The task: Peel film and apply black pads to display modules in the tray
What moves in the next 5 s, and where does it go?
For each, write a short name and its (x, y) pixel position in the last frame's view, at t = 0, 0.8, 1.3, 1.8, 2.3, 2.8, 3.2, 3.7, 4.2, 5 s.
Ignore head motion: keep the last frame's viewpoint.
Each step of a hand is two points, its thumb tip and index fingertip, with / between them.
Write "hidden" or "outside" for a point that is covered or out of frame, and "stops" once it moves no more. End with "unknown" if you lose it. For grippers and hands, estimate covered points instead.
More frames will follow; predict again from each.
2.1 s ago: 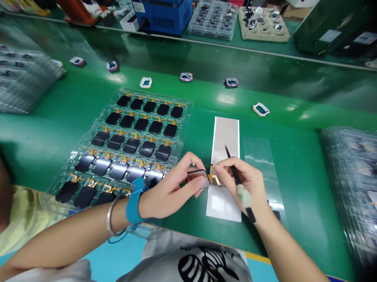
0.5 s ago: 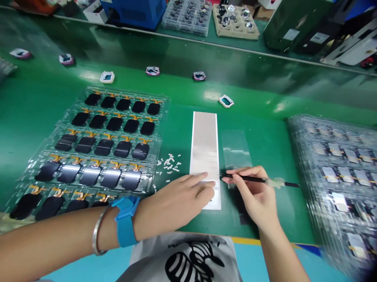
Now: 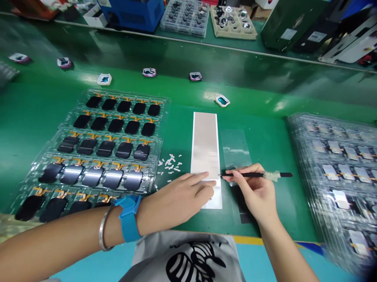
black tweezers with taped handle: (257, 175) (252, 185) (252, 184) (251, 185) (247, 187) (248, 190) (254, 190) (220, 174) (212, 202) (193, 203)
display module with orange flex cable: (200, 187) (196, 173) (196, 174) (195, 175) (112, 187) (123, 215) (123, 215) hidden hidden hidden
display module with orange flex cable: (103, 204) (103, 204) (103, 204) (103, 204) (103, 204) (103, 204) (99, 208) (187, 178) (188, 173) (178, 178)
left hand: (203, 197)/(208, 200) (195, 166)/(198, 168) (196, 167)/(200, 170) (197, 168)/(199, 171) (118, 186)/(122, 188) (113, 211)/(98, 212) (98, 206)/(94, 214) (193, 164)/(189, 175) (192, 173)/(194, 178) (188, 173)/(188, 178)
right hand: (232, 172)/(235, 174) (230, 175)/(237, 177) (231, 173)/(238, 176) (230, 175)/(237, 177) (235, 178)/(245, 179) (235, 180)/(245, 183) (239, 181)/(250, 181) (197, 181)/(202, 174) (203, 179)/(198, 174) (196, 178)/(189, 172)

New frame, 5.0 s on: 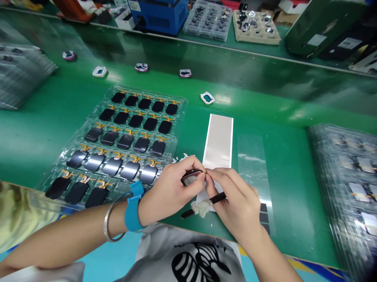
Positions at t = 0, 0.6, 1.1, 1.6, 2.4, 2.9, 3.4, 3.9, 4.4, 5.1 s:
black tweezers with taped handle: (207, 204) (227, 158) (237, 159) (234, 171) (268, 172) (271, 178) (267, 193) (266, 194) (266, 196) (261, 196)
display module with orange flex cable: (193, 177) (194, 166) (197, 168) (196, 170) (211, 184) (210, 175) (209, 179) (208, 177) (206, 178) (113, 196)
left hand: (203, 174)/(203, 178) (201, 166)/(198, 167) (203, 168)/(202, 169) (206, 171)/(203, 168) (213, 184)/(220, 182) (214, 175)/(211, 180) (208, 167)/(211, 171) (209, 168)/(211, 173) (210, 168)/(207, 171) (114, 191)/(113, 192)
right hand: (211, 180)/(205, 173) (205, 163)/(208, 169) (204, 168)/(205, 173) (206, 168)/(208, 175) (250, 168)/(242, 172) (252, 175)/(251, 174) (242, 182)/(245, 183) (241, 183)/(246, 185) (243, 185)/(247, 185) unknown

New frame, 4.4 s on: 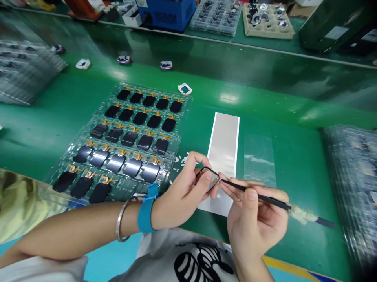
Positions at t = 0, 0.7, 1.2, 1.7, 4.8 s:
black tweezers with taped handle: (274, 202) (269, 203) (266, 203) (288, 194) hidden
display module with orange flex cable: (209, 179) (115, 193) (121, 197) hidden hidden
display module with orange flex cable: (100, 193) (97, 192) (95, 192) (160, 185) hidden
stack of clear trays of silver modules: (359, 190) hidden hidden hidden (254, 81)
left hand: (213, 170)/(210, 172) (116, 188)/(115, 189) (107, 190)/(98, 190) (152, 175)/(152, 181) unknown

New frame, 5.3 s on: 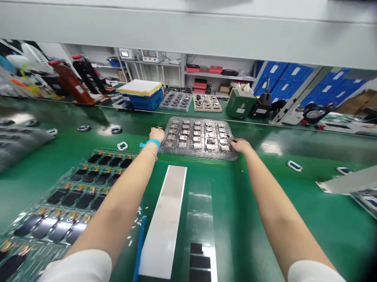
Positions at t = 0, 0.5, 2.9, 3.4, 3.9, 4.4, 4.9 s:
black tweezers with taped handle: (233, 141) (247, 138) hidden hidden hidden (133, 274) (134, 268)
display module with orange flex cable: hidden hidden (129, 224) (126, 228) (128, 242) (124, 234) (129, 234)
stack of clear trays of silver modules: (198, 137) (199, 138) (169, 141) stops
single clear tray partly filled with modules: hidden hidden hidden (307, 274) (274, 238) stops
right hand: (229, 139)/(231, 139) (236, 140)/(239, 141) unknown

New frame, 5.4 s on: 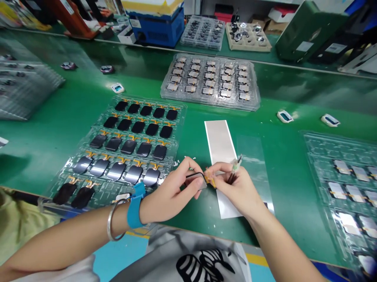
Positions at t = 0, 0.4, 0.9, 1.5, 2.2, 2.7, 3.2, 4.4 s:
black tweezers with taped handle: (234, 170) (235, 174) (233, 183) (215, 215) (240, 173) (230, 186) (245, 175) (240, 177)
display module with orange flex cable: (196, 180) (196, 179) (198, 180) (195, 176) (199, 181) (197, 171) (200, 177) (199, 177)
left hand: (203, 177)/(201, 180) (202, 177)/(201, 179) (204, 176)/(202, 178) (199, 170)/(198, 174) (202, 177)/(201, 177) (202, 170)/(201, 172) (207, 178)/(205, 177) (204, 178)/(203, 176)
right hand: (205, 174)/(206, 178) (204, 176)/(204, 182) (204, 177)/(204, 181) (213, 186)/(202, 182) (209, 178)/(206, 182) (207, 178)/(207, 172) (215, 179)/(209, 175) (208, 175)/(209, 181)

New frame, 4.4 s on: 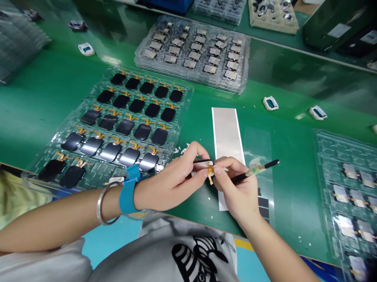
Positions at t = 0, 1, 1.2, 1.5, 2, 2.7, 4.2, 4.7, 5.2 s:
black tweezers with taped handle: (250, 172) (248, 170) (285, 166) (277, 173) (275, 172) (307, 208) (294, 208) (284, 203) (275, 197)
display module with orange flex cable: (203, 167) (202, 166) (208, 173) (228, 196) (226, 190) (222, 180) (208, 183) (84, 184) (90, 184)
left hand: (209, 169)/(208, 166) (212, 168)/(207, 166) (215, 177)/(213, 178) (225, 199)/(226, 199) (217, 197)/(224, 199) (231, 182)/(229, 176) (220, 188)/(211, 182) (80, 170)/(84, 171) (78, 162)/(78, 168)
right hand: (213, 166)/(212, 173) (216, 161)/(213, 169) (280, 158)/(254, 166) (254, 172)/(254, 172) (250, 171)/(251, 172) (273, 191)/(284, 193) (273, 195)/(285, 197) unknown

